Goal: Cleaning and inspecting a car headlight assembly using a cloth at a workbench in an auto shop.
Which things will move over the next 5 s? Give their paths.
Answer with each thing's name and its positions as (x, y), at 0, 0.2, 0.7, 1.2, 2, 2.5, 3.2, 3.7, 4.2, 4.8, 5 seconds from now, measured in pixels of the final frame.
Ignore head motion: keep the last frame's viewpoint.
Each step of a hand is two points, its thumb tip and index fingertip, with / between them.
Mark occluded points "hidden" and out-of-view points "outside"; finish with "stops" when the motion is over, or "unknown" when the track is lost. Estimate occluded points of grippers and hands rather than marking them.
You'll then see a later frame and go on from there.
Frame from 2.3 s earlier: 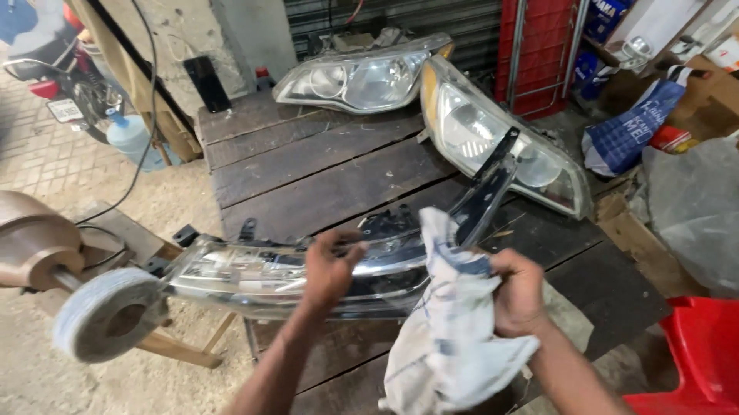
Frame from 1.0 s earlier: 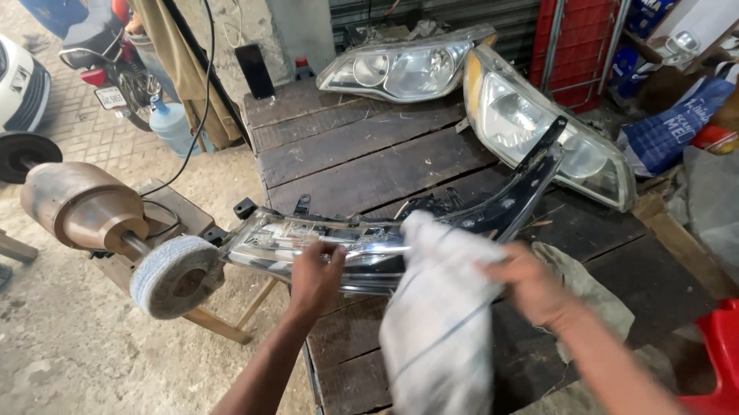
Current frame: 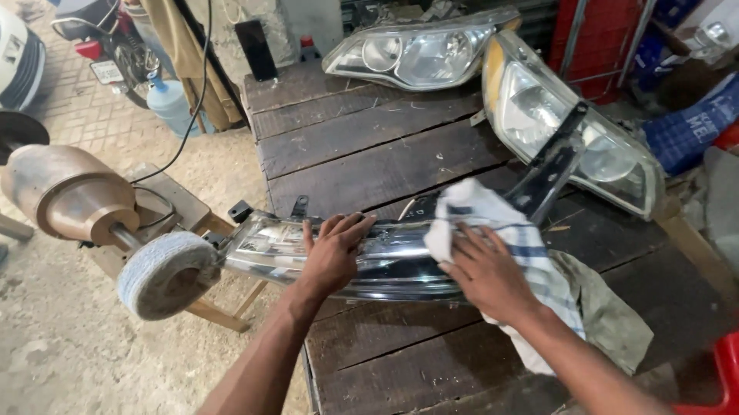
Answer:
black and chrome projector headlight: (395, 256) (396, 255) (410, 257) (423, 254) (427, 253) (417, 248) (423, 238) (418, 243) (411, 242) (411, 234) (419, 239)
white cloth with blue stripes: (514, 259) (507, 274) (541, 297) (546, 283) (555, 286) (530, 297) (530, 295) (474, 340) (437, 342) (396, 303) (406, 318)
left hand: (355, 247)/(374, 216) (361, 251)/(383, 219) (367, 251)/(387, 221) (386, 268)/(391, 220) (384, 269)/(375, 219) (383, 263)/(373, 217) (399, 253)/(396, 210) (394, 248)/(385, 207) (416, 322)/(402, 333) (360, 251)/(336, 223) (412, 254)/(381, 221)
right hand: (440, 264)/(443, 252) (427, 270)/(433, 249) (528, 241)/(535, 220) (554, 203)/(554, 206) (535, 200)/(551, 216) (526, 183)/(547, 194) (532, 186)/(539, 211) (477, 262)/(461, 278) (446, 265)/(461, 290) (450, 267)/(442, 197) (440, 272)/(446, 201)

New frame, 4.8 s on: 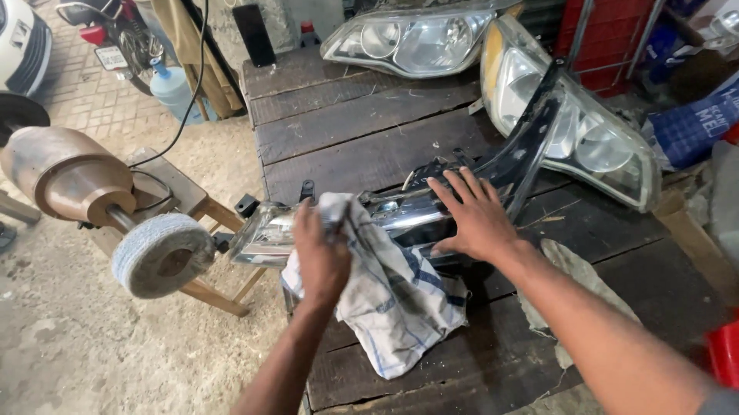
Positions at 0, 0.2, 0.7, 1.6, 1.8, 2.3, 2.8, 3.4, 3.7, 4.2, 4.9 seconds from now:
black and chrome projector headlight: (398, 221) (406, 227) (421, 219) (396, 233) (401, 228) (405, 232) (399, 140) (389, 136) (381, 139) (380, 151) (388, 152)
white cloth with blue stripes: (381, 288) (390, 302) (397, 289) (365, 297) stops
left hand: (345, 236)/(323, 209) (396, 240)/(368, 207) (396, 238)/(394, 213) (245, 200)/(258, 216) (241, 188)/(260, 195) (245, 175)/(269, 187) (143, 59)/(218, 97) (100, 55)/(160, 101) (120, 72)/(165, 112) (135, 93)/(178, 132) (119, 85)/(172, 131)
right hand: (436, 254)/(429, 185) (426, 259)/(434, 189) (421, 257)/(444, 193) (505, 215)/(529, 197) (582, 187)/(595, 209) (564, 182)/(553, 191) (675, 31)/(630, 54) (716, 3)/(689, 32) (706, 11)/(656, 47) (674, 43)/(635, 68) (681, 58)/(666, 68)

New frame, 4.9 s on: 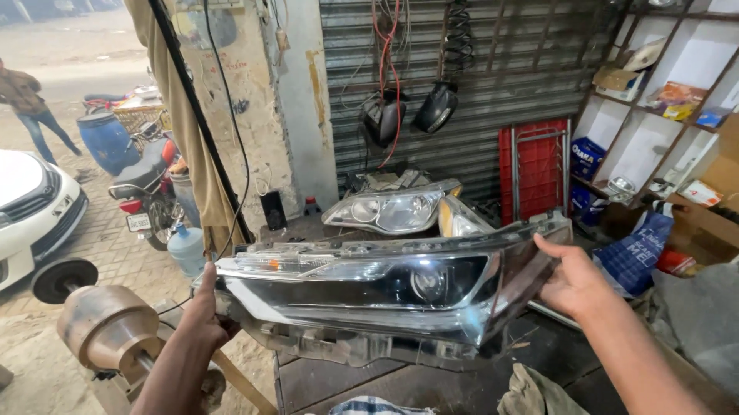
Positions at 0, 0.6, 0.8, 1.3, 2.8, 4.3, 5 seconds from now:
black and chrome projector headlight: (379, 294) (379, 291) (378, 291) (384, 295) (367, 295) (392, 313) (384, 314)
left hand: (213, 260)/(233, 286) (192, 269)/(226, 285) (200, 276)/(220, 285) (204, 274)/(221, 286) (221, 279)/(224, 289) (236, 295)/(256, 298) (233, 302)/(246, 314)
right hand: (531, 236)/(529, 240) (538, 253)/(534, 255) (541, 256)/(537, 260) (545, 262)/(542, 264) (545, 270)/(540, 277) (540, 261)/(534, 271) (525, 254)/(518, 266)

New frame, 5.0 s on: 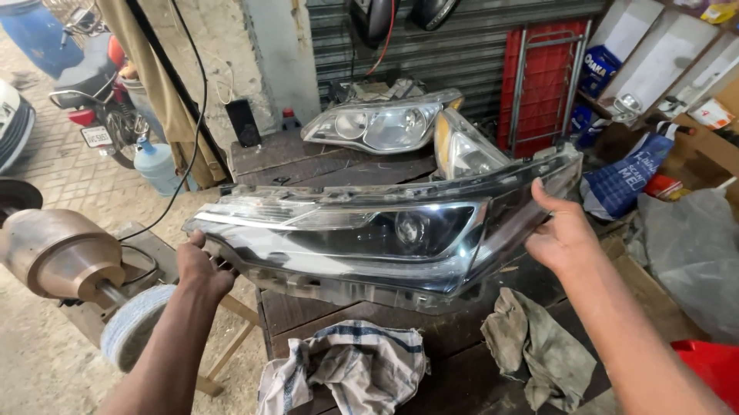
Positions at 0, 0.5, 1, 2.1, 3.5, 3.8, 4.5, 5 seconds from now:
black and chrome projector headlight: (369, 240) (374, 237) (371, 231) (367, 229) (218, 384) (174, 361) (120, 349) (127, 357)
left hand: (197, 226)/(216, 238) (208, 225)/(215, 230) (221, 225)/(218, 215) (210, 223)/(208, 217) (28, 305)/(52, 296) outside/(4, 286) outside outside
right hand: (534, 176)/(521, 189) (538, 182)/(522, 198) (534, 191)/(532, 193) (537, 189)/(536, 195) outside/(466, 406) (424, 398)/(441, 391) (351, 370)/(360, 361) (371, 384)/(387, 377)

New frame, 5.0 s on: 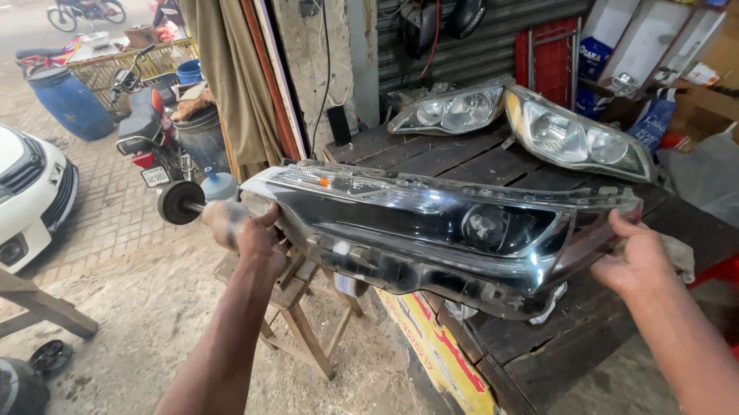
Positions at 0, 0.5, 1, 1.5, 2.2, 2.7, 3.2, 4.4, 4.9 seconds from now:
black and chrome projector headlight: (430, 234) (434, 235) (442, 237) (446, 236) (445, 234) (450, 229) (467, 225) (499, 214) (467, 191)
left hand: (281, 208)/(278, 211) (293, 209)/(285, 216) (300, 223)/(296, 223) (293, 222)/(290, 218) (292, 213)/(290, 207) (298, 208)/(297, 208) (320, 201)/(319, 203) (357, 199)/(355, 195) (357, 185)/(357, 183)
right hand: (612, 215)/(619, 211) (611, 217)/(609, 221) (619, 207)/(616, 211) (624, 200)/(614, 211) (623, 200)/(618, 206) (627, 195)/(622, 198) (641, 200)/(644, 205) (649, 188)/(655, 191) (590, 164)/(590, 166)

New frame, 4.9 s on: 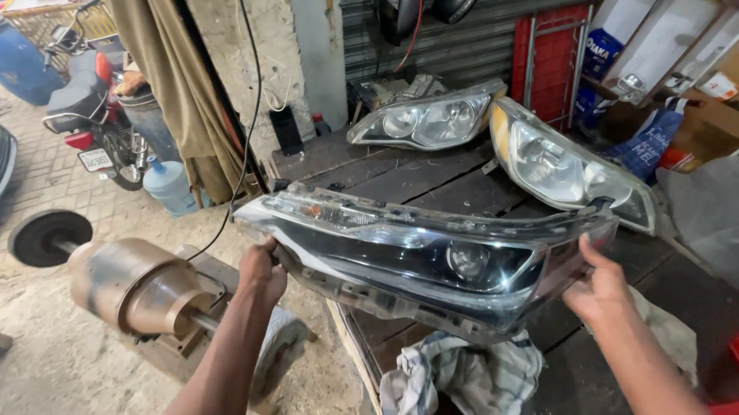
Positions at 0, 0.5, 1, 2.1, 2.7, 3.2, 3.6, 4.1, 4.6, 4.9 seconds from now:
black and chrome projector headlight: (416, 259) (420, 250) (422, 244) (433, 236) (437, 234) (435, 232) (438, 234) (445, 234) stops
left hand: (272, 239)/(274, 235) (302, 232)/(306, 226) (323, 231)/(317, 218) (350, 229)/(323, 222) (354, 220)/(328, 234) (357, 220)/(331, 232) (358, 219)/(333, 231) (463, 214)/(453, 198) (437, 197)/(421, 189) (452, 199)/(435, 187)
right hand: (581, 238)/(580, 238) (551, 242)/(547, 246) (544, 237)/(539, 239) (558, 230)/(558, 251) (534, 234)/(562, 231) (428, 247)/(442, 217) (481, 220)/(485, 211) stops

